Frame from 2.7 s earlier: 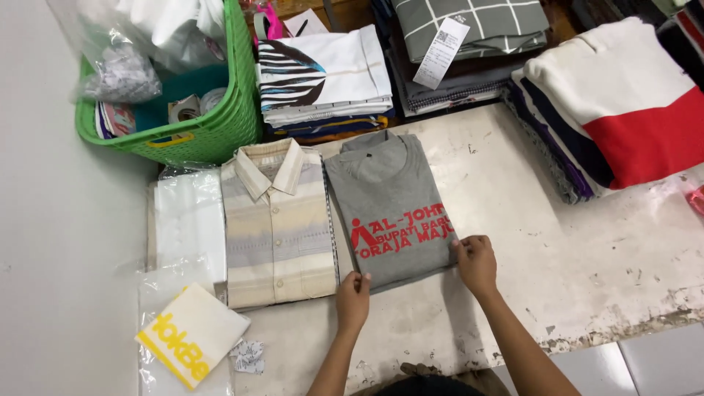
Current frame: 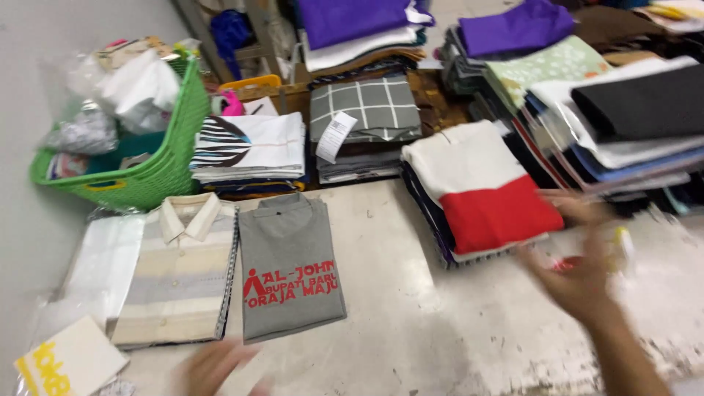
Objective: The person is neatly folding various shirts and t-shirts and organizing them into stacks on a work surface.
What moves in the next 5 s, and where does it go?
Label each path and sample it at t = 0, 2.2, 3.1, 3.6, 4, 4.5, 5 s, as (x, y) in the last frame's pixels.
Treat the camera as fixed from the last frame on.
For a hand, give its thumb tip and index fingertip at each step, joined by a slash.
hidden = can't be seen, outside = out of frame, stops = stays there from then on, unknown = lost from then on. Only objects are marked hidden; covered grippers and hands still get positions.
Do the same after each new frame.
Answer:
white, red and navy hoodie: (480, 189) (398, 319) (285, 358) (289, 358) (374, 344) (371, 347) (364, 344)
left hand: (285, 355)/(266, 327) (352, 322)/(343, 282) (200, 382)/(218, 372) (221, 367)/(228, 349) (294, 374)/(281, 341) (351, 356)/(345, 324) outside/(380, 358)
right hand: (494, 249)/(517, 197) (439, 318)/(427, 312) outside/(244, 357) (306, 358)/(307, 337) (521, 348)/(519, 325) (437, 349)/(442, 312) (485, 377)/(464, 341)

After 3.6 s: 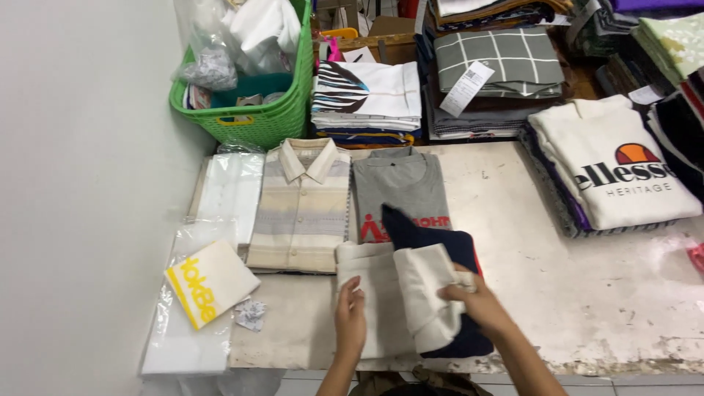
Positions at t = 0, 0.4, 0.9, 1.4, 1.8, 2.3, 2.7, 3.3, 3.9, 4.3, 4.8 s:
white, red and navy hoodie: (416, 295) (490, 295) (498, 297) (489, 294) (484, 294) (503, 294) (479, 291) (497, 296) (487, 302) (489, 295) (499, 294)
left hand: (360, 292)/(361, 278) (417, 309)/(403, 279) (475, 301)/(475, 270) (497, 349)/(509, 306) (494, 344)/(512, 305) (492, 345)/(508, 299) (487, 316)/(501, 293) (479, 308)/(494, 293) (462, 273)/(463, 267) (453, 268)/(452, 262) (467, 299)/(441, 258)
right hand: (445, 294)/(440, 276) (659, 316)/(653, 295) (562, 307)/(569, 272) (611, 339)/(588, 303) (595, 284)/(598, 272) (628, 241)/(617, 227) (593, 270)/(617, 269) (634, 279)/(647, 272) (625, 278)/(627, 279) (587, 278)/(586, 261) (559, 269)/(566, 242)

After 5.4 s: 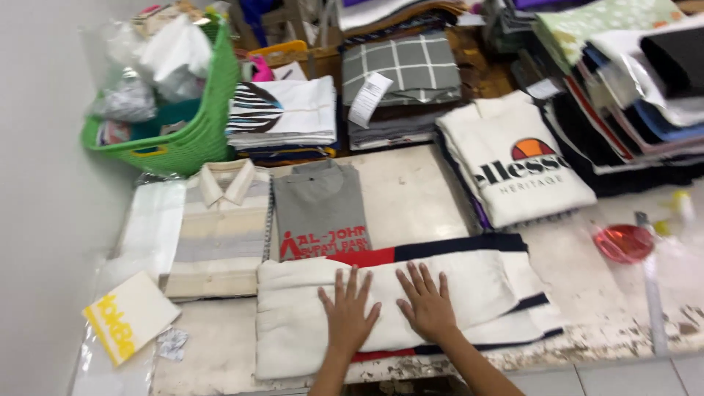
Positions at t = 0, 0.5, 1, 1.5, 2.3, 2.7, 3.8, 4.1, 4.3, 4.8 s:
white, red and navy hoodie: (396, 306) (395, 303) (408, 306) (401, 305) (405, 312) (400, 309) (405, 308) (399, 307) (404, 307) (411, 302)
left hand: (380, 305)/(368, 274) (378, 306)/(370, 275) (448, 314)/(438, 281) (429, 346)/(419, 303) (410, 330)/(418, 297) (463, 338)/(459, 304) (398, 306)/(403, 299) (363, 275)/(366, 270) (369, 274)/(372, 262) (358, 294)/(344, 270)
right hand: (401, 299)/(401, 270) (506, 286)/(519, 263) (526, 288)/(534, 289) (528, 306)/(531, 265) (494, 213)/(469, 211) (529, 267)/(504, 258) (507, 283)/(492, 261) (506, 260)/(500, 252) (500, 264)/(491, 244) (517, 284)/(555, 274)

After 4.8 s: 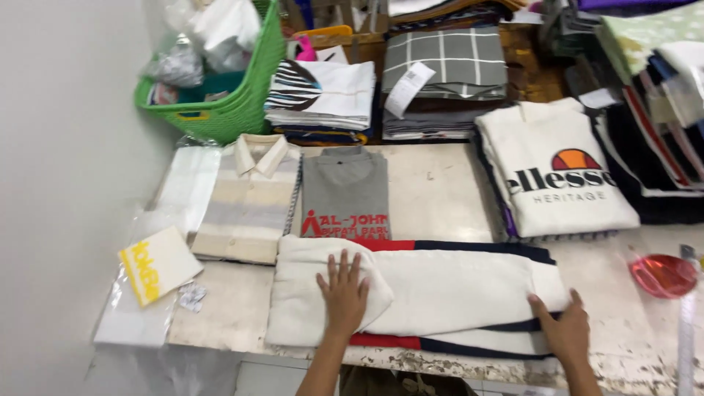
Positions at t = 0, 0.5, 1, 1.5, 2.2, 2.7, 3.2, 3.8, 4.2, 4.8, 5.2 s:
white, red and navy hoodie: (418, 295) (420, 296) (337, 291) (331, 295) (321, 288) (307, 237) (335, 207) stops
white Ellesse hoodie: (556, 168) (556, 168) (556, 168) (556, 168) (556, 168) (556, 168) (556, 168) (556, 168) (544, 150) (521, 236) (533, 262)
left hand: (367, 278)/(357, 253) (392, 292)/(388, 266) (254, 273)/(279, 269) (278, 286)/(270, 266) (263, 292)/(274, 280) (262, 221)/(272, 218) (314, 201)/(297, 180) (373, 217)/(362, 193) (486, 220)/(488, 224) (481, 235)/(470, 224) (496, 245)/(471, 226)
right hand: (532, 294)/(575, 290) (552, 290)/(547, 289) (289, 296)/(302, 253) (317, 274)/(319, 249) (330, 284)/(333, 262) (276, 307)/(247, 287) (318, 284)/(306, 258) (534, 236)/(528, 192) (566, 191)/(557, 170) (549, 277)/(548, 254) (570, 247)/(563, 256)

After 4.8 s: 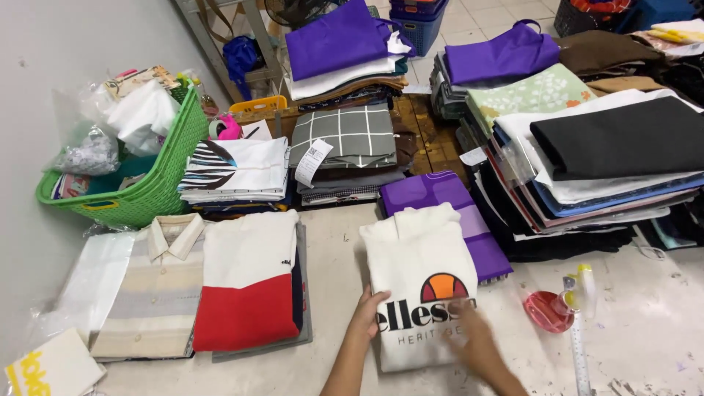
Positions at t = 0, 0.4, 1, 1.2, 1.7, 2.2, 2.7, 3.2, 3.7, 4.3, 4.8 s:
white Ellesse hoodie: (424, 288) (428, 316) (370, 351) (360, 343) (356, 333) (351, 336) (351, 336) (351, 336) (351, 336) (351, 336) (355, 345)
purple patterned cloth with dark folded clothes: (451, 215) (451, 215) (451, 215) (451, 215) (438, 222) (442, 273) (447, 271) (445, 259) (452, 284) stops
left hand: (390, 291)/(383, 279) (389, 305)/(373, 286) (335, 345)/(320, 329) (328, 340)/(310, 324) (410, 367)/(411, 344) (403, 334)/(403, 321) (415, 341)/(405, 323) (415, 344)/(406, 327) (407, 327)/(408, 339) (351, 355)/(343, 337) (319, 375)/(325, 369)
right hand: (445, 328)/(444, 305) (454, 298)/(457, 305) (391, 298)/(401, 293) (391, 295)/(396, 294) (449, 272)/(432, 249) (452, 336)/(438, 314) (473, 312)/(456, 303) (478, 268)/(467, 256) (471, 361)/(443, 340) (436, 326)/(441, 295) (393, 356)/(392, 364)

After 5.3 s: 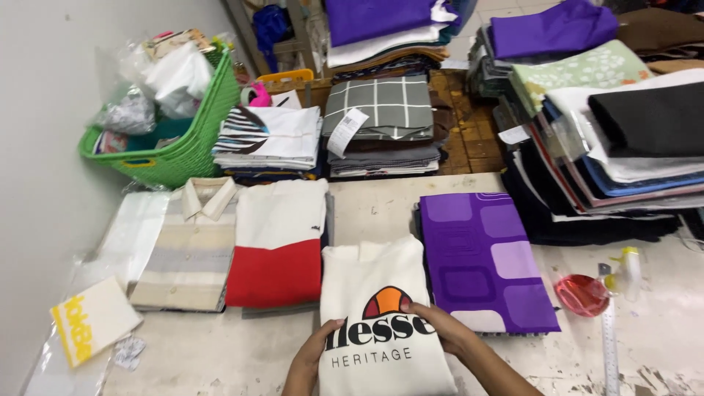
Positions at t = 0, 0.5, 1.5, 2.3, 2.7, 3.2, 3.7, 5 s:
white, red and navy hoodie: (278, 244) (278, 244) (278, 244) (278, 244) (283, 243) (274, 242) (355, 225) (445, 238)
white Ellesse hoodie: (381, 319) (485, 215) (485, 258) (442, 242) (442, 246) (442, 246) (442, 246) hidden
left hand: (344, 320)/(355, 324) (442, 235)/(437, 216) (445, 279)/(422, 261) (387, 313)/(388, 289) (247, 276)/(243, 276) (244, 243)/(255, 249) (309, 228)/(322, 220) (472, 272)/(469, 243)
right hand: (401, 308)/(396, 319) (521, 232)/(512, 214) (535, 255)/(537, 261) (415, 240)/(419, 217) (301, 252)/(334, 247) (285, 228)/(311, 236) (386, 211)/(401, 203) (402, 204)/(403, 183)

